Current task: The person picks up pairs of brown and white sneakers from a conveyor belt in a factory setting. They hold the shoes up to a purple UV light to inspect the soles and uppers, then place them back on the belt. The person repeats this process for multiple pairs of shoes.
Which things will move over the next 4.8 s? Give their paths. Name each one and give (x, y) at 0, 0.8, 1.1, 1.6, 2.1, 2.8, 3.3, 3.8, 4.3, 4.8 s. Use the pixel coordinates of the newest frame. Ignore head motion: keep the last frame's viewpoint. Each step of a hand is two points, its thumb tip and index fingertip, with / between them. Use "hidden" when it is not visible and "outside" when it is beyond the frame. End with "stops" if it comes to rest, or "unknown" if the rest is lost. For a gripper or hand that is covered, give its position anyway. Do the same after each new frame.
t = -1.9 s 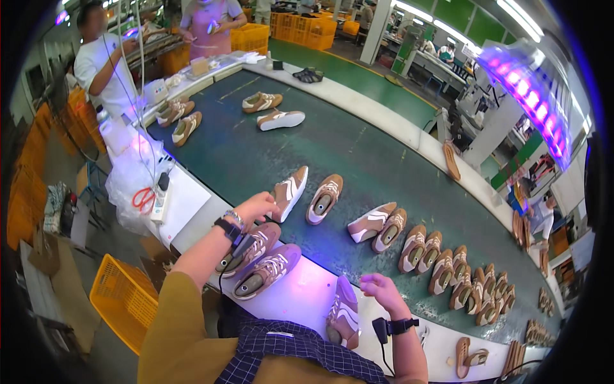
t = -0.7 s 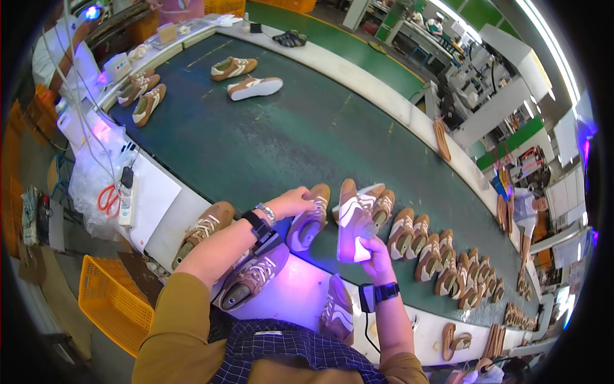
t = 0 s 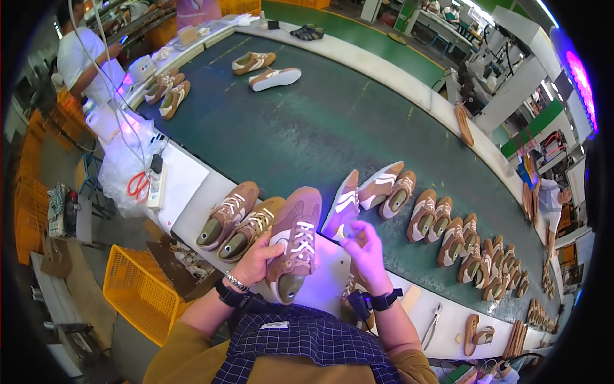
brown and white sneaker: (342, 205) (338, 199) (350, 214) (313, 275) (314, 275) (337, 280) (347, 284) (355, 283) (335, 252) (337, 254)
brown and white sneaker: (293, 244) (292, 275) stops
brown and white sneaker: (355, 288) (355, 288) (355, 288) (364, 295) (362, 292) (379, 286) (382, 291) (398, 281) (416, 285) (409, 284)
brown and white sneaker: (228, 215) (197, 207) (197, 206) (207, 218) stops
brown and white sneaker: (251, 228) (229, 217) (239, 227) stops
brown and white sneaker: (266, 244) (255, 231) (262, 239) stops
left hand: (282, 244)/(293, 228) (184, 201)/(192, 198) (181, 206)/(185, 204) (305, 297)/(295, 269) (312, 269)/(313, 263) (318, 268)/(336, 270) (322, 266)/(343, 272) (333, 275)/(352, 272) (323, 250)/(327, 235) (327, 254)/(330, 240)
right hand: (342, 242)/(349, 225) (331, 203)/(357, 194) (345, 214)/(352, 206) (365, 291)/(385, 276) (365, 299)/(364, 291) (391, 301)/(361, 286) (395, 300)/(372, 289) (414, 292)/(397, 276) (419, 293)/(416, 276) (415, 292)/(409, 278)

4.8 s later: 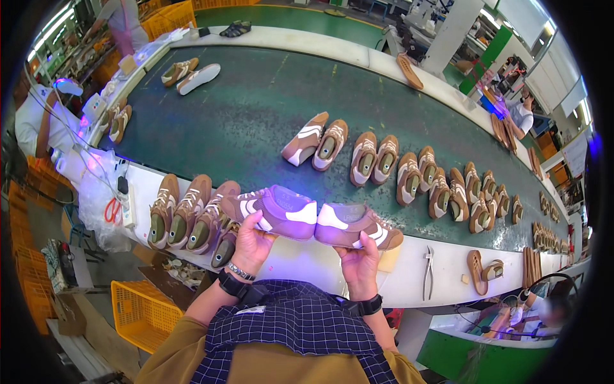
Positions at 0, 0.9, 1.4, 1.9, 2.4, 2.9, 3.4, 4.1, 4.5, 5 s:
brown and white sneaker: (272, 211) (273, 214) (275, 214) (269, 213) (264, 200) (254, 162) (234, 139) stops
brown and white sneaker: (225, 246) (225, 246) (225, 246) (225, 246) (225, 246) (225, 246) (225, 246) (239, 217) (242, 211) (245, 216)
brown and white sneaker: (358, 227) (359, 228) (361, 229) (368, 230) (346, 247) (347, 255) (350, 217) (320, 80) stops
brown and white sneaker: (304, 138) (304, 138) (304, 138) (304, 138) (304, 138) (304, 138) (304, 138) (301, 143) (291, 139) (297, 161)
left hand: (260, 212)/(265, 200) (262, 213)/(267, 203) (265, 214)/(270, 205) (264, 218)/(265, 202) (251, 194)/(272, 187) (237, 154)/(255, 149) (235, 181)/(237, 178) (253, 256)/(242, 232) (250, 251)/(240, 230) (254, 250)/(239, 227)
right hand: (365, 232)/(357, 221) (365, 235)/(358, 223) (365, 235)/(359, 224) (367, 239)/(361, 226) (362, 246)/(338, 243) (363, 258)/(338, 259) (371, 211)/(349, 208) (296, 128)/(319, 126) (280, 138)/(308, 119) (293, 159)/(301, 135)

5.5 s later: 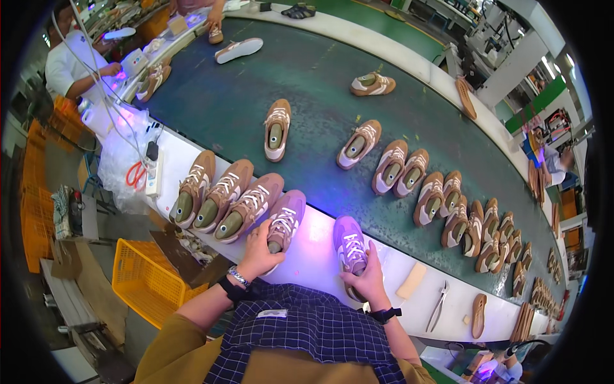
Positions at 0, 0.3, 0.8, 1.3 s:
brown and white sneaker: (282, 228) (291, 237) (317, 241) (339, 262)
brown and white sneaker: (351, 254) (355, 255) (361, 237) (380, 254)
left hand: (283, 255)/(269, 221) (288, 255)/(277, 225) (286, 254)/(306, 225) (299, 269)/(314, 218)
right hand: (342, 274)/(371, 244) (351, 275)/(361, 253) (368, 269)/(355, 238) (383, 289)/(384, 238)

